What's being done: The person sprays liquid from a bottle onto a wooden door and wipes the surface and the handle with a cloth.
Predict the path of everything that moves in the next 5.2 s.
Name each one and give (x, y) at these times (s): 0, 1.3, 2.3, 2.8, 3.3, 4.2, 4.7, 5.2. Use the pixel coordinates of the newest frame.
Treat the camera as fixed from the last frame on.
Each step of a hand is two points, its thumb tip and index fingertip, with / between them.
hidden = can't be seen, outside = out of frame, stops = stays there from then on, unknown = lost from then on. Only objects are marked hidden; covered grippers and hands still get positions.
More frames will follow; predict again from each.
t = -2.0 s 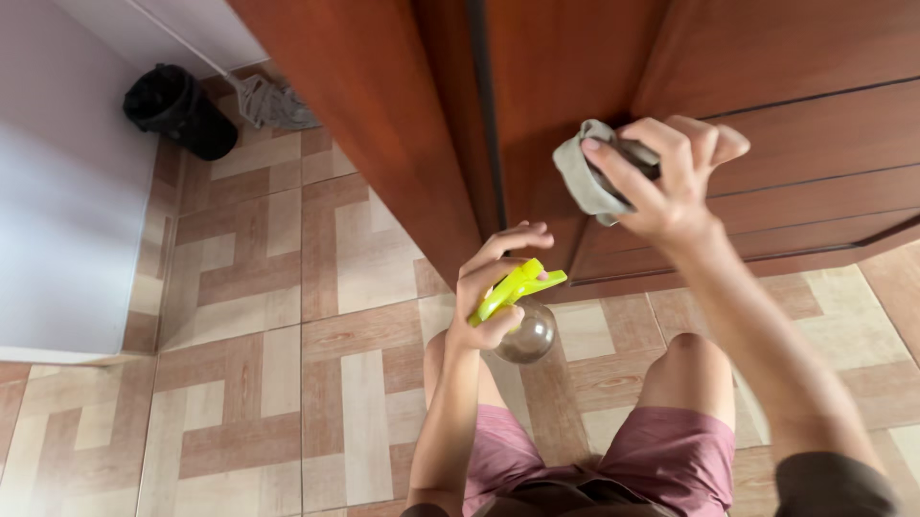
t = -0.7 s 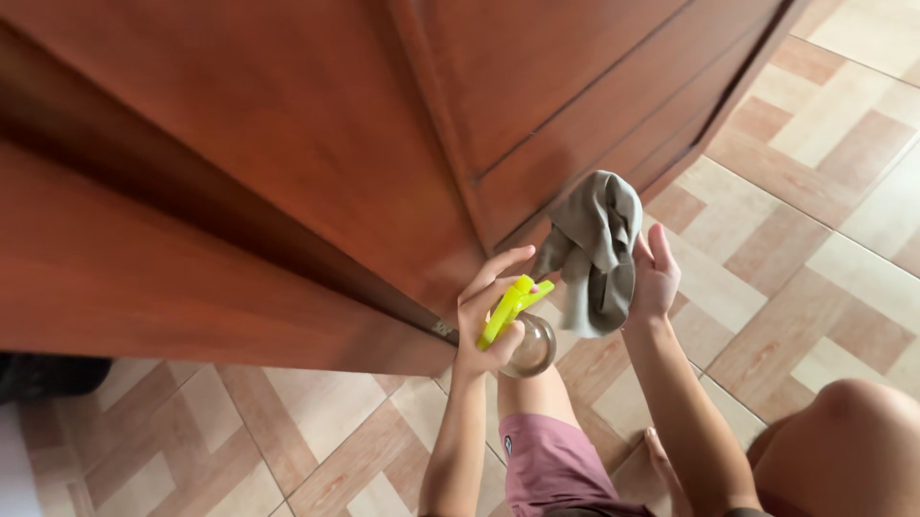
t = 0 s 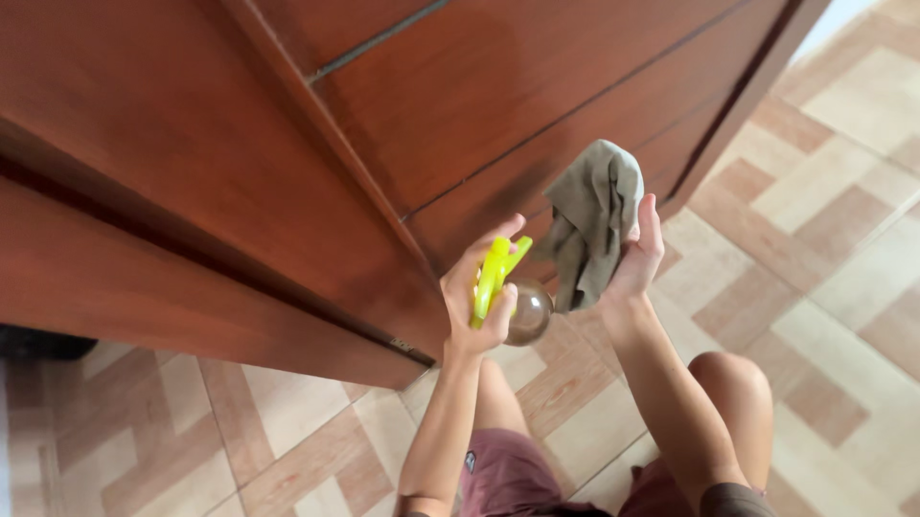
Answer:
clear spray bottle with yellow-green trigger: (512, 297) (596, 196) (599, 195) (581, 205) (566, 216) (526, 265) (509, 285) (603, 254)
grey cleaning cloth: (592, 223) (635, 35) (735, 1) (643, 96) (592, 88) (560, 111) (524, 174) (595, 128)
left hand: (503, 285)/(510, 242) (575, 189)/(566, 141) (579, 192)/(560, 135) (563, 194)/(557, 149) (550, 210)/(541, 168) (514, 262)/(509, 218) (498, 285)/(501, 236) (598, 254)/(597, 207)
right hand: (650, 199)/(596, 178) (626, 54)/(633, 27) (718, 13)/outside (621, 96)/(610, 102) (575, 97)/(566, 87) (543, 121)/(525, 123) (510, 187)/(488, 192) (560, 152)/(568, 146)

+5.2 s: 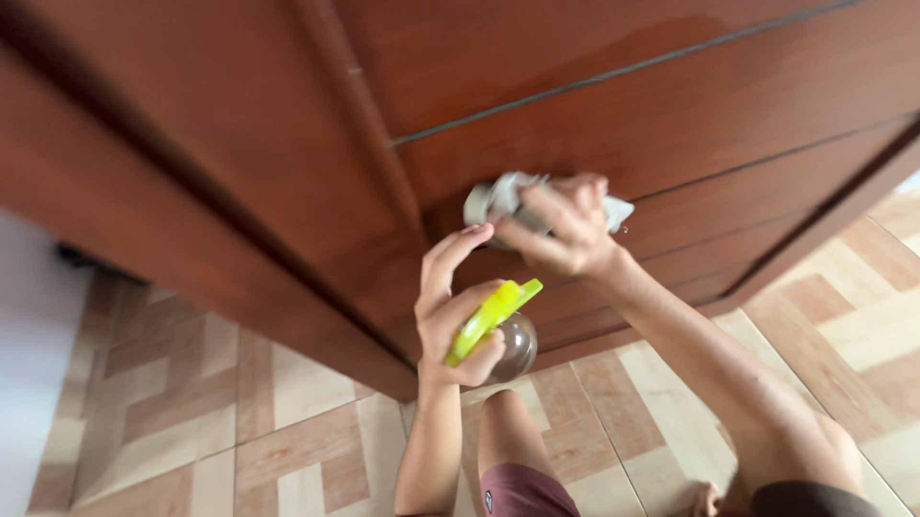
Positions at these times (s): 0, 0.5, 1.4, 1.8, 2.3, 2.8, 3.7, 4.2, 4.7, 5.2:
clear spray bottle with yellow-green trigger: (497, 335) (619, 281) (741, 232) (770, 224) (861, 216) (867, 204) (857, 206) (839, 211) (849, 203) (803, 225)
grey cleaning cloth: (529, 207) (895, 56) outside (787, 77) outside (910, 118) outside (849, 144) (827, 127) (835, 65)
left hand: (494, 333)/(505, 286) (621, 273)/(644, 236) (743, 228)/(749, 193) (774, 214)/(761, 183) (874, 205)/(899, 174) (876, 194)/(893, 161) (875, 196)/(884, 168) (848, 205)/(864, 175) (846, 198)/(854, 166) (805, 218)/(813, 182)
right hand: (495, 221)/(491, 218) (868, 68)/outside outside (768, 82)/(774, 67) outside (875, 129)/outside outside (834, 157)/(859, 135) (834, 130)/(838, 117) (842, 85)/(879, 46)

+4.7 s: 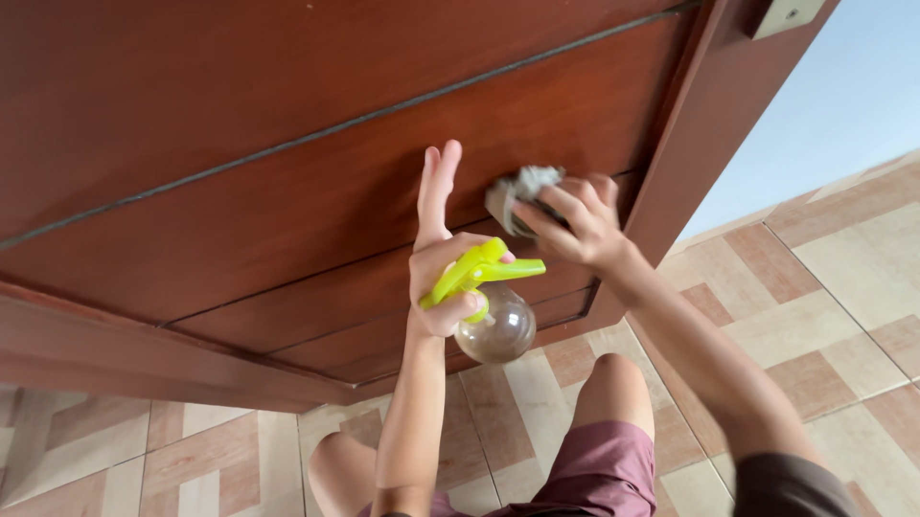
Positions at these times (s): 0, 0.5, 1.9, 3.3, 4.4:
clear spray bottle with yellow-green trigger: (486, 302) (458, 317) (337, 340) (164, 400) (146, 460)
grey cleaning cloth: (528, 201) (492, 146) (444, 199) (204, 158) (162, 316)
left hand: (477, 298)/(504, 258) (457, 311)/(478, 269) (336, 340)/(359, 298) (147, 405)/(171, 353) (127, 468)/(138, 412)
right hand: (546, 201)/(526, 195) (519, 162)/(516, 133) (434, 209)/(439, 208) (226, 189)/(179, 159) (187, 332)/(131, 330)

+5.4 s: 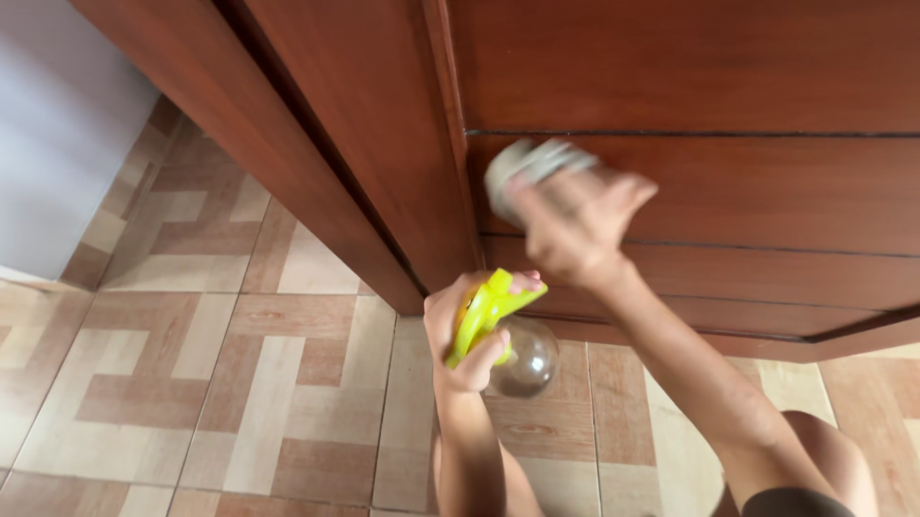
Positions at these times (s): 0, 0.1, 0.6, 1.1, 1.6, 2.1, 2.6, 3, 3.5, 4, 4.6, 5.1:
clear spray bottle with yellow-green trigger: (506, 339) (506, 337) (501, 332) (545, 320) (586, 306) (608, 317) (654, 306) (675, 312) (651, 311) (563, 305) (486, 309) (507, 319)
grey cleaning cloth: (535, 178) (510, 225) (564, 126) (667, 167) (685, 210) (638, 227) (664, 224) (912, 166) (866, 168) (772, 169) (610, 171) (532, 172)
left hand: (495, 334)/(511, 286) (500, 331)/(512, 288) (491, 329)/(501, 283) (540, 312)/(549, 269) (594, 290)/(629, 239) (626, 297)/(650, 252) (654, 296)/(680, 258) (679, 301)/(708, 262) (651, 302)/(676, 263) (562, 295)/(581, 249) (477, 293)/(494, 246) (499, 315)/(514, 265)
right hand: (537, 206)/(520, 190) (519, 246)/(495, 229) (565, 170)/(568, 121) (626, 198)/(616, 180) (654, 231)/(660, 216) (630, 248)/(627, 243) (664, 249)/(656, 227) outside (837, 176)/(899, 149) (755, 183)/(784, 158) (619, 180)/(625, 156) (536, 193)/(503, 180)

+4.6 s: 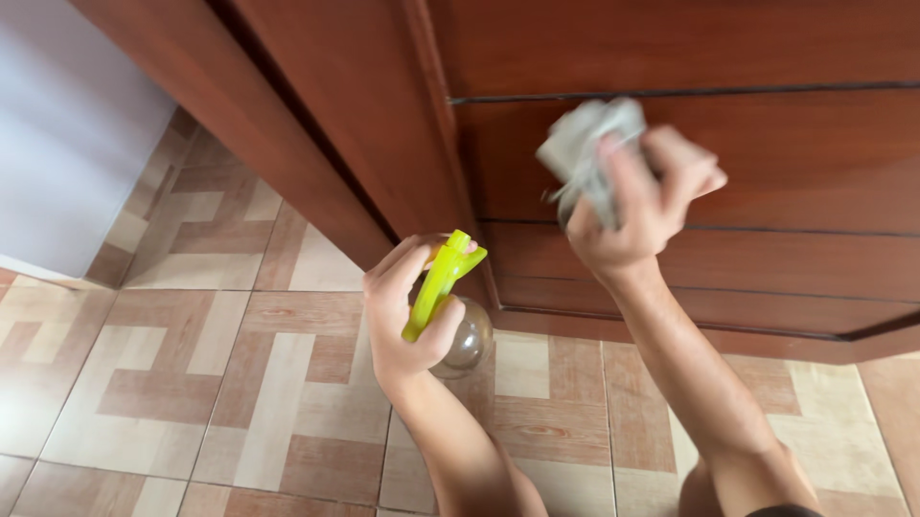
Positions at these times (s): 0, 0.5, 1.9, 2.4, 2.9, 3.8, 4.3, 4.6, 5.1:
clear spray bottle with yellow-green trigger: (451, 313) (468, 325) (745, 318) (816, 313) (840, 332) (858, 321) (855, 328) (859, 322) (846, 330)
grey cleaning cloth: (591, 158) (504, 162) outside outside outside outside outside (900, 250) (854, 239)
left hand: (442, 296)/(458, 245) (461, 320)/(476, 265) (751, 311)/(793, 272) (813, 300)/(848, 263) (849, 324)/(897, 288) (869, 325)/(915, 280) (873, 326)/(919, 284) (879, 324)/outside (855, 329)/(899, 289)
right hand: (603, 167)/(604, 140) (512, 184)/(469, 172) outside outside outside outside outside (877, 239)/outside (842, 232)/(875, 229)

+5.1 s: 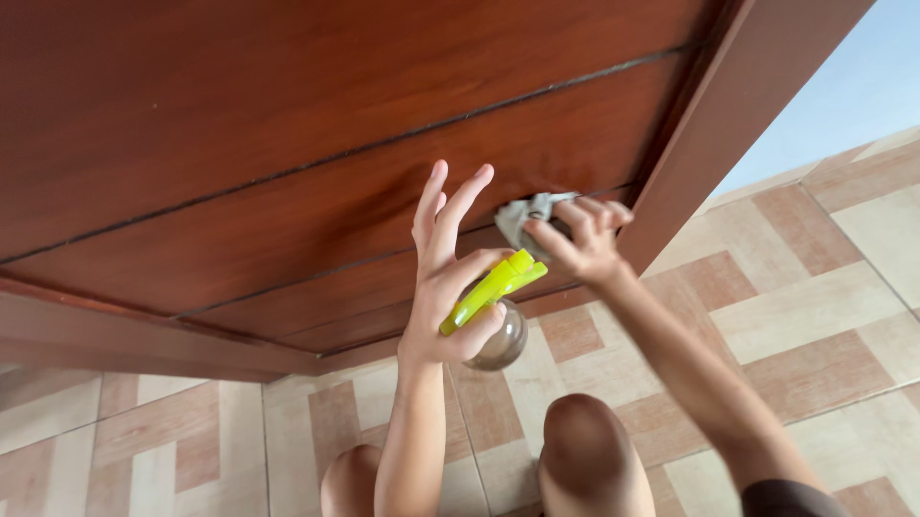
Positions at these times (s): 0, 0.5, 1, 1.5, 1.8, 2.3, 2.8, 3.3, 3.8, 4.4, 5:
clear spray bottle with yellow-green trigger: (490, 314) (466, 325) (421, 337) (341, 361) (276, 374) (213, 394) (163, 414) (150, 424) (192, 418) (263, 401) (223, 406)
grey cleaning cloth: (535, 224) (493, 192) (474, 150) (458, 152) (347, 255) (249, 248) (152, 209) (170, 300) (257, 322) (285, 279) (261, 300)
left hand: (496, 311)/(517, 270) (466, 315)/(480, 279) (423, 330)/(442, 291) (341, 356)/(350, 327) (277, 363)/(283, 317) (210, 385)/(217, 343) (156, 404)/(156, 363) (136, 418)/(131, 373) (190, 412)/(181, 368) (257, 373)/(255, 358) (225, 393)/(210, 358)
right hand: (533, 219)/(537, 215) (483, 199)/(485, 181) (469, 159)/(481, 129) (447, 172)/(469, 122) (363, 275)/(331, 249) (278, 251)/(242, 239) (188, 218)/(127, 185) (203, 315)/(148, 294) (273, 327)/(232, 317) (302, 292)/(262, 281) (290, 309)/(241, 303)

